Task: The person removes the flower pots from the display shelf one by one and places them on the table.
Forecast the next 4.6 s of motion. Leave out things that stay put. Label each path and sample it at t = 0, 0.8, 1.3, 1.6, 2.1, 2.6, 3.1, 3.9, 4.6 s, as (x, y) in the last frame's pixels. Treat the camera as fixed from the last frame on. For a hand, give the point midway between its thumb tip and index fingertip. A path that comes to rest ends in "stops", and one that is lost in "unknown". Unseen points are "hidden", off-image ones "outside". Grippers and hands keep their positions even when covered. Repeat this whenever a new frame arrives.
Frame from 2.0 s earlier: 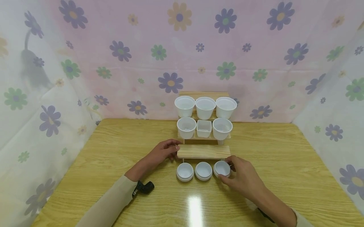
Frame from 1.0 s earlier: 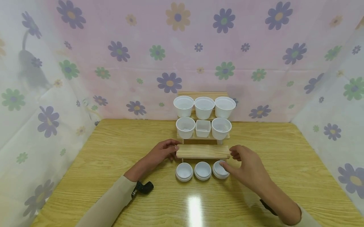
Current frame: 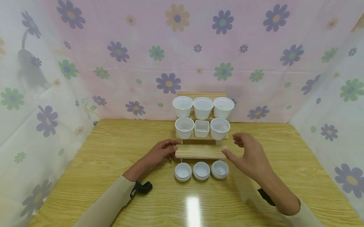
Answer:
right hand: (224, 144) (221, 137) (219, 132) (219, 132) (217, 129) (216, 128) (217, 128) (217, 130) (214, 135)

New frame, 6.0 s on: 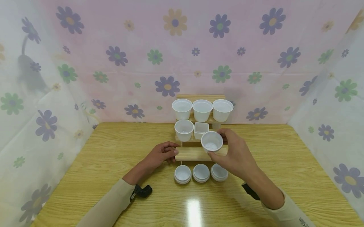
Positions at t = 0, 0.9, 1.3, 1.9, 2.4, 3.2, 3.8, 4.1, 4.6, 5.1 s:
round white flower pot: (212, 143) (207, 148) (204, 151) (201, 154) (198, 157) (194, 163) (190, 170) (189, 175) (185, 184) (184, 187)
right hand: (209, 144) (203, 150) (200, 153) (197, 156) (194, 158) (191, 164) (184, 171) (183, 177) (178, 185) (178, 189)

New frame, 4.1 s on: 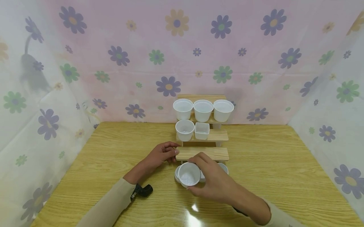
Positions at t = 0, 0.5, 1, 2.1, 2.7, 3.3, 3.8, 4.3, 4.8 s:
round white flower pot: (189, 175) (185, 183) (185, 187) (183, 193) stops
right hand: (183, 176) (179, 184) (178, 188) (179, 193) (177, 192) (178, 193) (183, 176) (191, 160) (197, 147)

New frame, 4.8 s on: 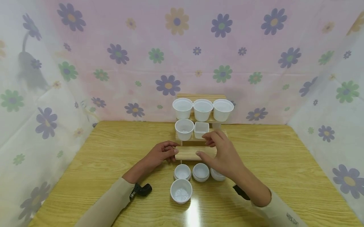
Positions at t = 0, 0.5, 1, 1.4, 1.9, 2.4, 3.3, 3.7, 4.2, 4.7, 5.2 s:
square white flower pot: (201, 130) (201, 130) (201, 130) (202, 130) (201, 131) (201, 132) (203, 140) (203, 145) (202, 152) (204, 159) (205, 168)
right hand: (197, 146) (202, 135) (201, 132) (200, 131) (200, 131) (200, 133) (203, 142) (203, 147) (202, 153) (203, 160) (204, 169)

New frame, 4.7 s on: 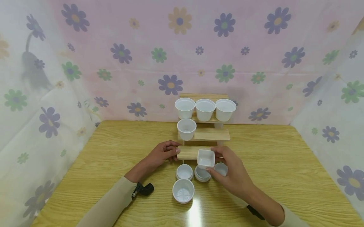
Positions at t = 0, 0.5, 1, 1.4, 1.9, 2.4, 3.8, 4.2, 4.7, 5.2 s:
square white flower pot: (206, 159) (207, 168) (207, 178) (208, 183) (208, 186) (207, 188) (204, 190) stops
right hand: (205, 160) (206, 169) (204, 178) (205, 183) (206, 185) (203, 190) (202, 184) (204, 178) (203, 170) (202, 162)

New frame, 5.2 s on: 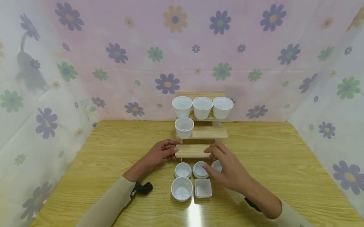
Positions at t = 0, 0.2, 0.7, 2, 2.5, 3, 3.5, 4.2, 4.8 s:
right hand: (200, 160) (200, 157) (197, 149) (189, 130) (186, 128) (185, 126) stops

